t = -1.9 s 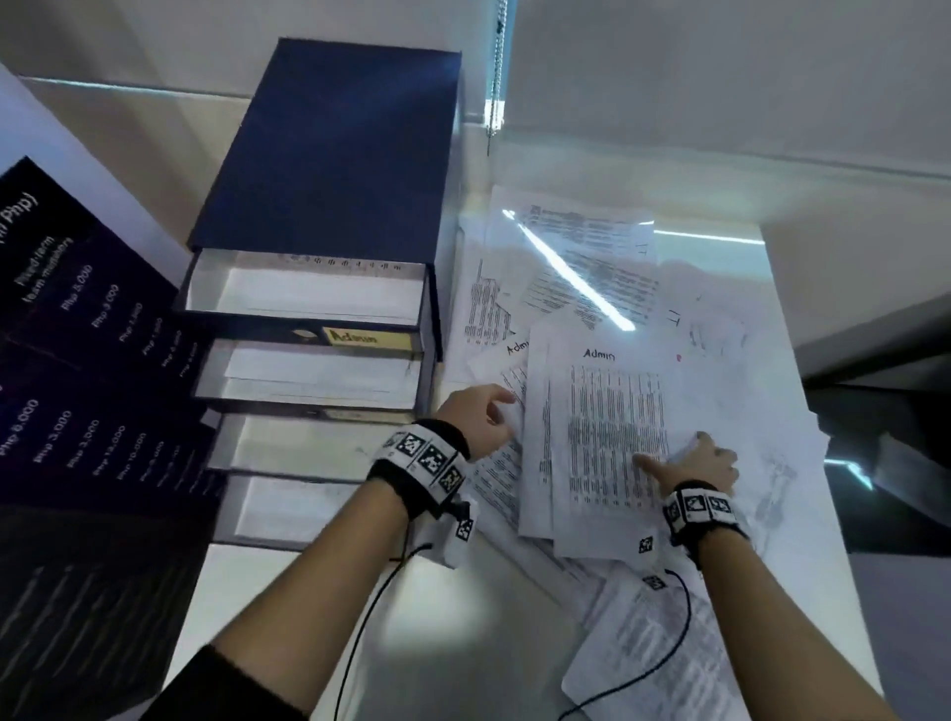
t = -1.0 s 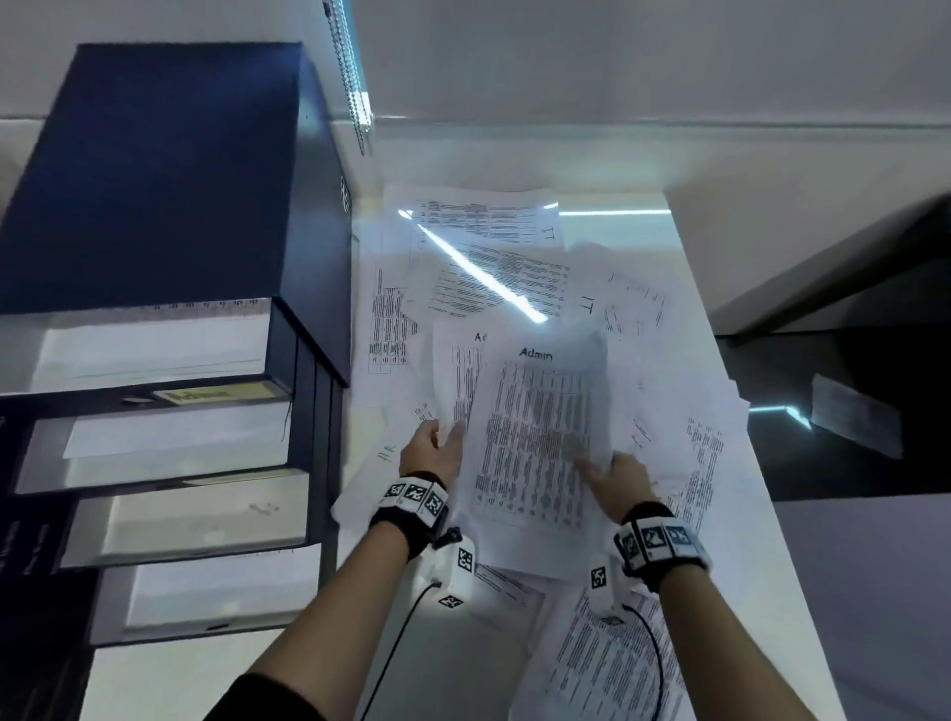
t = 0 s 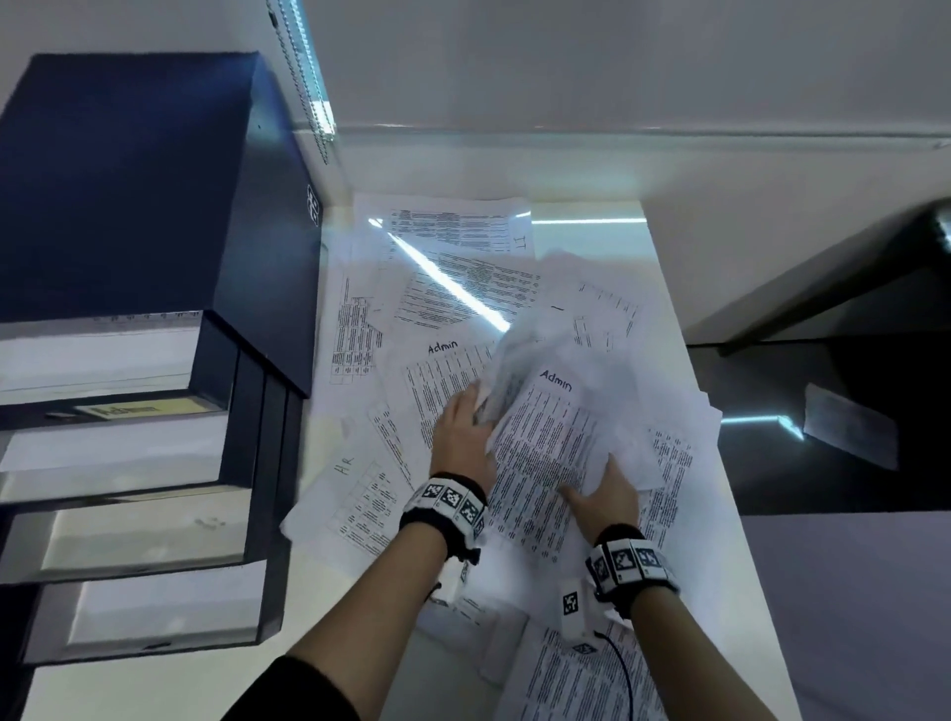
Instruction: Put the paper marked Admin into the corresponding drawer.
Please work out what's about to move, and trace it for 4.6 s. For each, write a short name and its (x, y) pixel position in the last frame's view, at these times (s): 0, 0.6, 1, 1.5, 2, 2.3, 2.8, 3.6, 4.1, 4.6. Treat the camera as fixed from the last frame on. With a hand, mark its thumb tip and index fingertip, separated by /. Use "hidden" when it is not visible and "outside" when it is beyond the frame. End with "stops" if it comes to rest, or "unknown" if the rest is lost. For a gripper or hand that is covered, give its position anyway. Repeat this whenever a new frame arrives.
first stack of papers marked Admin: (542, 464) (555, 403) (512, 333) (504, 383) (475, 380) (486, 378) (95, 450) outside (17, 474) (55, 401)
left hand: (494, 450)/(495, 413) (506, 417)/(456, 331) (459, 376)/(436, 358) (423, 411)/(412, 365) (394, 406)/(376, 374) (380, 402)/(390, 412) outside outside outside outside
right hand: (560, 481)/(606, 454) (568, 451)/(587, 443) (560, 378)/(581, 358) (556, 403)/(583, 375) (535, 423)/(566, 381) (497, 432)/(533, 384) (87, 489)/(189, 383) (5, 520)/(14, 487) (20, 558)/(49, 466) (76, 394)/(100, 349)

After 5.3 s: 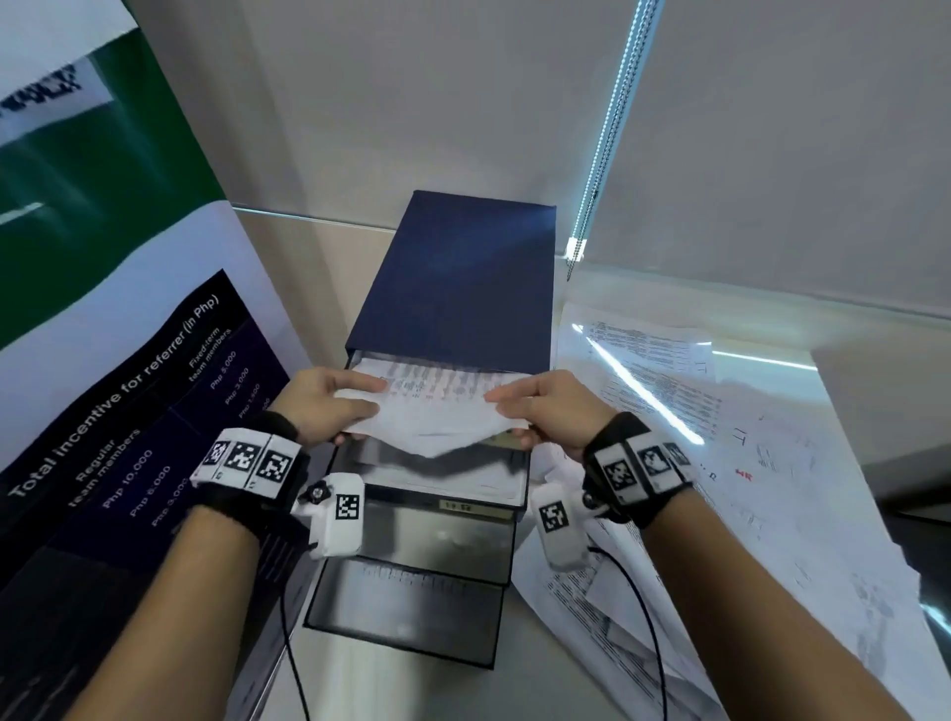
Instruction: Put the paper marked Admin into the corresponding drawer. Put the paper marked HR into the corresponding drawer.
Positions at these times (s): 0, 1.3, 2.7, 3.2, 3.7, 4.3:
second stack of papers marked Admin: hidden (690, 496) (676, 591) (652, 541) (727, 424) (779, 446)
left hand: (373, 405)/(385, 387) (383, 382)/(391, 380) (626, 575)/(615, 562) (603, 524)/(578, 531) (691, 454)/(646, 419) (731, 446)/(704, 430)
right hand: (503, 408)/(490, 402) (481, 395)/(480, 393) (716, 556)/(729, 559) (702, 559)/(723, 530) (781, 477)/(786, 474) (807, 474)/(801, 458)

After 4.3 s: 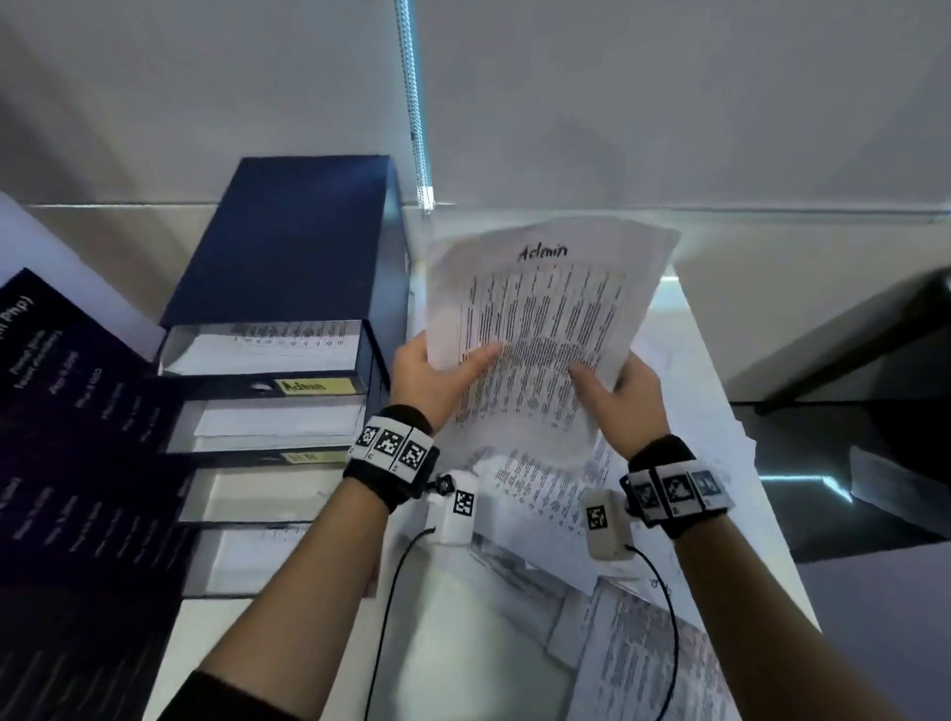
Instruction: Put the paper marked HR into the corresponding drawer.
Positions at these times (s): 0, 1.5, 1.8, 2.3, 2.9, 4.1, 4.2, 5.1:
second stack of papers marked Admin: (538, 339) (224, 370) (233, 344) (293, 354) (265, 352) stops
stack of papers marked HR: (542, 498) hidden hidden hidden (547, 470) (578, 329) (563, 376) (223, 549)
left hand: (494, 347)/(477, 338) (149, 376)/(151, 341) (173, 325)/(171, 314) (237, 346)/(216, 353) (493, 446)/(485, 428) (535, 368)/(521, 358) (525, 393)/(514, 386) (96, 579)/(100, 528)
right hand: (576, 361)/(579, 349) (290, 336)/(289, 340) (302, 370)/(310, 352) (411, 345)/(414, 353) (574, 465)/(610, 448) (615, 381)/(628, 367) (596, 406)/(615, 389) (270, 578)/(254, 561)

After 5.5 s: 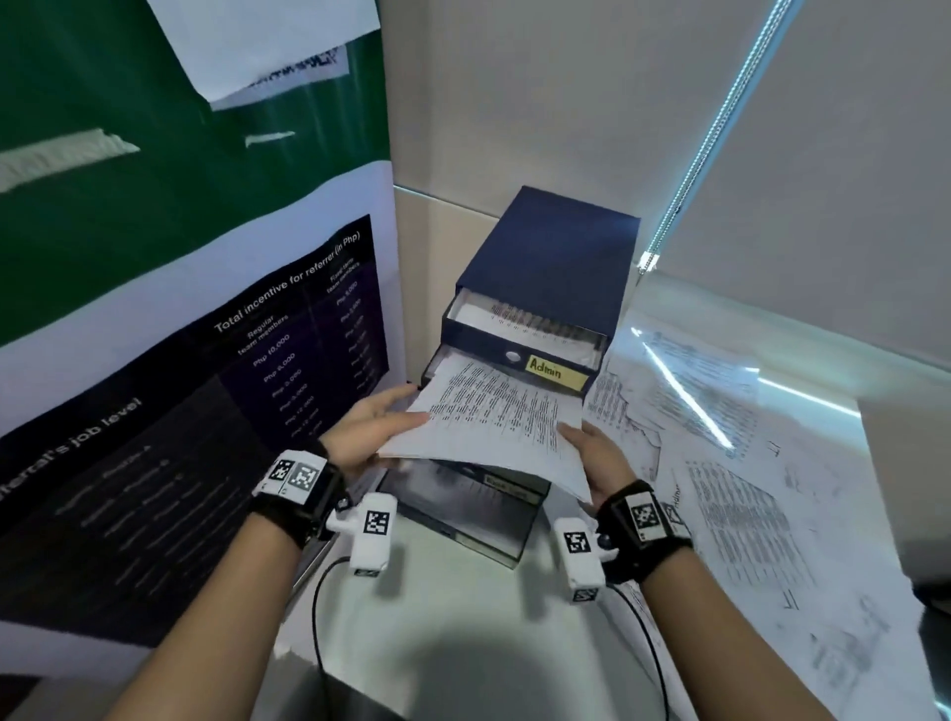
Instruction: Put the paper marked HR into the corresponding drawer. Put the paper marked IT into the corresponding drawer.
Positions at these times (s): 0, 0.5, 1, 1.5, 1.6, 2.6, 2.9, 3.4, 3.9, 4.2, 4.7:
stack of papers marked HR: (490, 421) (494, 396) (525, 399) (503, 389) stops
stack of papers marked IT: (746, 523) (746, 523) (746, 523) (746, 523) (744, 525) (728, 557) (792, 475) (756, 580) (734, 579) (798, 474) (698, 423)
left hand: (430, 415)/(416, 390) (451, 397)/(458, 384) (514, 363)/(513, 367) (667, 517)/(649, 501) (676, 530)/(651, 509) (675, 517)/(690, 510) (745, 422)/(754, 366) (653, 516)/(652, 527) (678, 542)/(669, 525) (731, 459)/(724, 439) (646, 404)/(653, 408)
right hand: (552, 429)/(560, 425) (547, 419)/(541, 414) (654, 464)/(647, 465) (800, 588)/(844, 593) (797, 584)/(834, 584) (730, 549)/(735, 485) (804, 480)/(845, 521) (801, 614)/(800, 629) (761, 587)/(769, 601) (806, 496)/(814, 486) (765, 495)/(773, 483)

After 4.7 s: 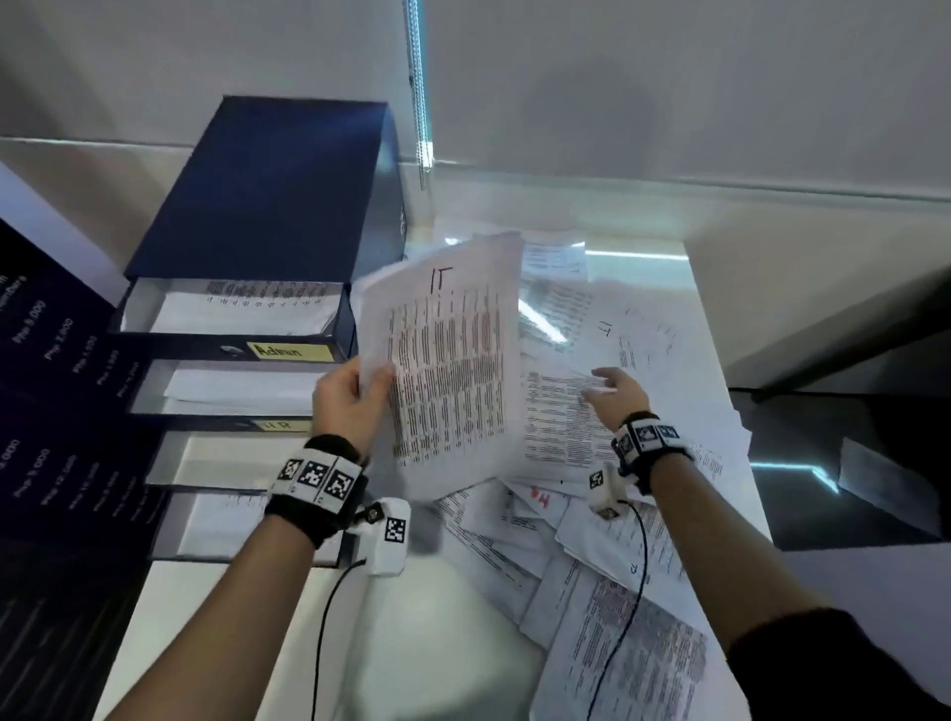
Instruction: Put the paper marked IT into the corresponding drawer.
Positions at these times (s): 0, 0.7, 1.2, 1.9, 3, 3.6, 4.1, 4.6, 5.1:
stack of papers marked IT: (443, 372) (453, 403) (484, 519) (488, 535) (544, 420) (473, 388) (234, 538) (185, 640) (248, 582)
single sheet marked IT: (553, 315) (542, 311) (569, 391) (542, 497) (538, 418) (475, 379) (256, 520) (204, 627) (259, 575)
left hand: (392, 363)/(396, 368) (403, 393)/(406, 377) (438, 477)/(433, 480) (448, 488)/(441, 482) (511, 412)/(491, 412) (415, 384)/(421, 380) (132, 518)/(152, 489) (81, 607)/(94, 604) (169, 610)/(171, 590)
right hand: (584, 391)/(594, 374) (593, 340)/(587, 353) (650, 482)/(644, 492) (652, 486)/(664, 460) (586, 438)/(591, 409) (520, 416)/(532, 387) (272, 544)/(286, 473) (214, 672)/(208, 634) (303, 555)/(310, 522)

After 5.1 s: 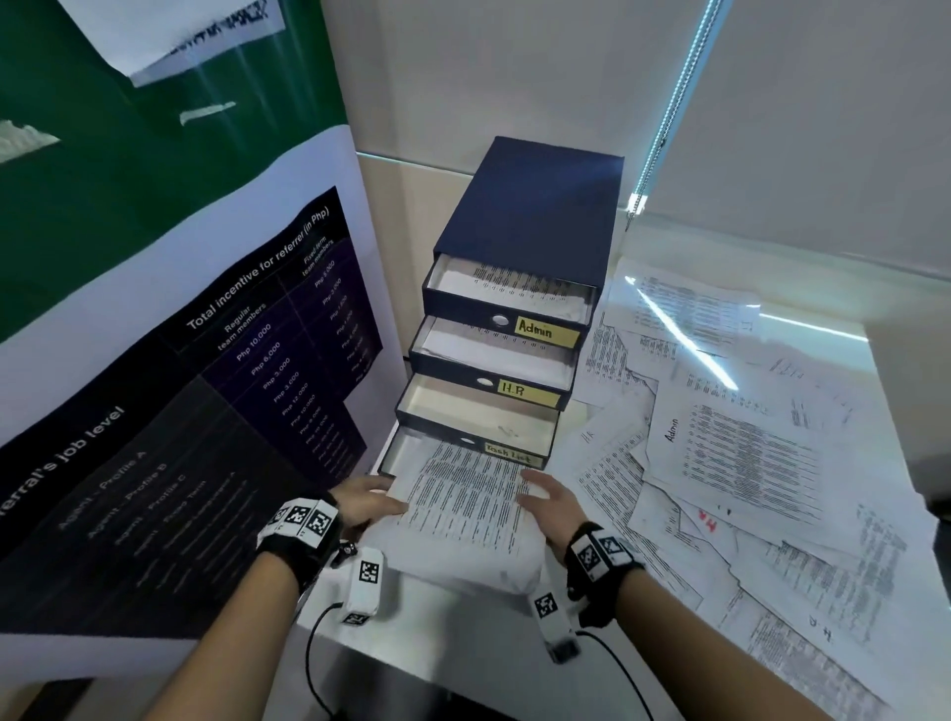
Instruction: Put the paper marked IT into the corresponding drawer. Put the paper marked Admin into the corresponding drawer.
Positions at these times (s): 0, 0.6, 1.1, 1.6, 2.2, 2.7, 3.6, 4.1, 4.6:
stack of papers marked IT: (461, 508) (465, 465) (467, 469) stops
single sheet marked IT: (461, 508) (465, 464) hidden hidden hidden hidden hidden hidden hidden
third bunch of papers marked Admin: (750, 464) (750, 464) (741, 459) (715, 457) (706, 479) (838, 481) (703, 576) (820, 590) (790, 621)
single sheet marked Admin: hidden hidden hidden hidden hidden (808, 460) (885, 447) (885, 447) (914, 425)
left hand: (413, 507)/(400, 497) (409, 465)/(413, 451) (555, 434)/(561, 441) (675, 456)/(616, 437) (672, 506)/(658, 503) (624, 545)/(621, 525) (666, 487)/(643, 467) (669, 477)/(639, 469) (685, 458)/(667, 459)
right hand: (516, 497)/(518, 474) (531, 484)/(522, 478) (763, 496)/(783, 495) (765, 527)/(766, 548) (751, 478)/(773, 443) (865, 514)/(883, 535) (759, 552)/(761, 530) (914, 553)/(909, 559) (816, 544)/(813, 551)

